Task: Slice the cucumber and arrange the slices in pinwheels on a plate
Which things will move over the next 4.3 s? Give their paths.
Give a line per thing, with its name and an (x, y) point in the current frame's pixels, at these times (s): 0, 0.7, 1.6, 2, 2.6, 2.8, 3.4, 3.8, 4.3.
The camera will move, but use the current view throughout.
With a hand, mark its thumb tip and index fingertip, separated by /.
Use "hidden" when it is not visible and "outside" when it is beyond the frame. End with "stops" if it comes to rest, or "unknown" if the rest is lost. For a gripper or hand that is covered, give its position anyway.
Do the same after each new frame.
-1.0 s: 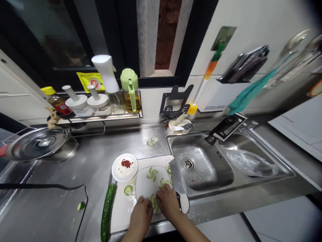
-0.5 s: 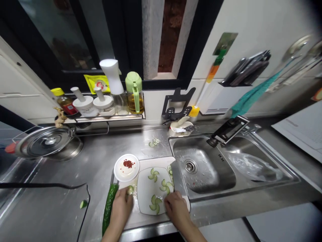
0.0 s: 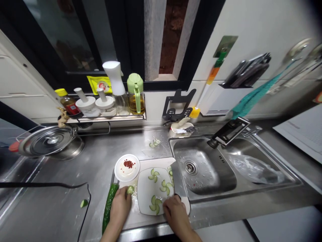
thin cucumber slice: (131, 190) (142, 196) (146, 194) (144, 192) stops
left hand: (127, 194)/(129, 188) (143, 193)/(139, 196) (146, 189)/(144, 190) (140, 192)/(141, 195) (137, 191)/(138, 193) (137, 191)/(137, 190) (137, 190)/(138, 191) (132, 190)/(133, 189) (127, 192)/(129, 190)
right hand: (167, 205)/(164, 209) (149, 195)/(146, 189) (154, 192)/(152, 195) (150, 186)/(149, 186) (148, 184)/(148, 186) (148, 184)/(148, 186) (149, 191)/(148, 190) (151, 191)/(149, 191) (154, 198)/(151, 198)

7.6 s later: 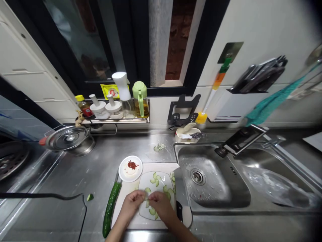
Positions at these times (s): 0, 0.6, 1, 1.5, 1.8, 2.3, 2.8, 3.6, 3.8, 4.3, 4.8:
thin cucumber slice: (146, 198) (144, 191) (145, 190) (145, 191) (144, 191) stops
left hand: (145, 194)/(145, 195) (141, 189)/(142, 189) (141, 188)/(142, 190) (141, 187)/(142, 190) (141, 188)/(142, 189) (141, 187)/(142, 189) (127, 167)/(129, 168) (130, 171)/(132, 171) (138, 185)/(140, 185) (143, 193)/(145, 193) (143, 193)/(145, 193)
right hand: (151, 201)/(149, 200) (151, 195)/(148, 196) (151, 193)/(148, 195) (150, 193)/(148, 195) (150, 192)/(147, 194) (151, 193)/(148, 195) (154, 198)/(151, 199) (157, 198)/(154, 199) (157, 195)/(154, 197) (150, 192)/(147, 194) (148, 192)/(146, 194)

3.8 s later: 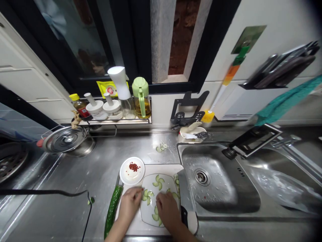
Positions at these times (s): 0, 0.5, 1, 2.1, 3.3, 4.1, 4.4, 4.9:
left hand: (140, 190)/(143, 190) (146, 199)/(148, 198) (145, 198)/(147, 198) (137, 192)/(140, 190) (138, 179)/(140, 178) (156, 183)/(159, 188) stops
right hand: (160, 201)/(157, 202) (153, 197)/(150, 199) (151, 197)/(148, 199) (155, 198)/(150, 198) (166, 195)/(163, 196) (165, 189)/(160, 185) stops

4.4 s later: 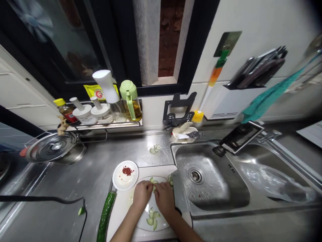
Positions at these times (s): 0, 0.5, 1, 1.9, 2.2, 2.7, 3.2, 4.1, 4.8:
left hand: (150, 185)/(153, 189) (149, 185)/(152, 189) (127, 176)/(129, 179) (125, 177)/(125, 177) (129, 179)/(128, 180) (161, 199)/(164, 202) (165, 200)/(164, 206) (162, 199)/(167, 197) (121, 176)/(123, 174)
right hand: (158, 190)/(154, 187) (159, 190)/(154, 186) (160, 192)/(155, 189) (168, 195)/(165, 194) (176, 200)/(171, 200) (175, 207)/(171, 206) (172, 208)/(167, 207) (172, 206)/(166, 203) (172, 202)/(169, 205)

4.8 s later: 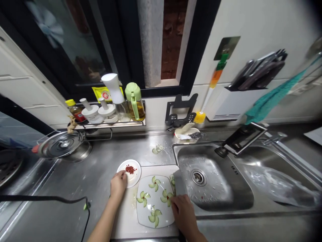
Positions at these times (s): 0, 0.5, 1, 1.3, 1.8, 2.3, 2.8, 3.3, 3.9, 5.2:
left hand: (125, 174)/(126, 172) (125, 171)/(128, 171) (135, 193)/(138, 193) (149, 211)/(153, 214) (152, 214)/(154, 220) (151, 216)/(155, 220) (151, 216)/(153, 222) (151, 216)/(154, 220) (152, 215)/(155, 219) (148, 215)/(152, 218)
right hand: (173, 201)/(170, 203) (173, 200)/(170, 204) (170, 204)/(166, 206) (165, 211)/(162, 215) (162, 219)/(156, 216) (161, 220)/(156, 219) (162, 219)/(156, 217) (161, 216)/(159, 218) stops

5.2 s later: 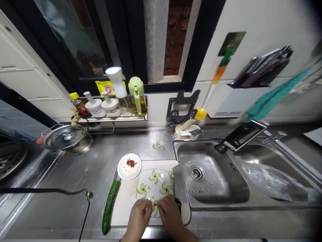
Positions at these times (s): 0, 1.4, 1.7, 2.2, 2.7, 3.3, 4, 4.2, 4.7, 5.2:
left hand: (148, 205)/(152, 208) (151, 204)/(154, 209) (151, 204)/(153, 211) (151, 204)/(154, 210) (151, 204)/(154, 207) (136, 198)/(135, 195) (142, 200)/(141, 198) (141, 201)/(141, 198) (136, 196)/(136, 191) (134, 194)/(138, 190)
right hand: (160, 205)/(158, 209) (159, 205)/(156, 208) (159, 206)/(156, 209) (159, 206)/(156, 208) (160, 205)/(157, 208) (178, 192)/(173, 189) (176, 191)/(169, 189) (175, 190)/(168, 186) (168, 190)/(167, 181) (166, 195)/(172, 176)

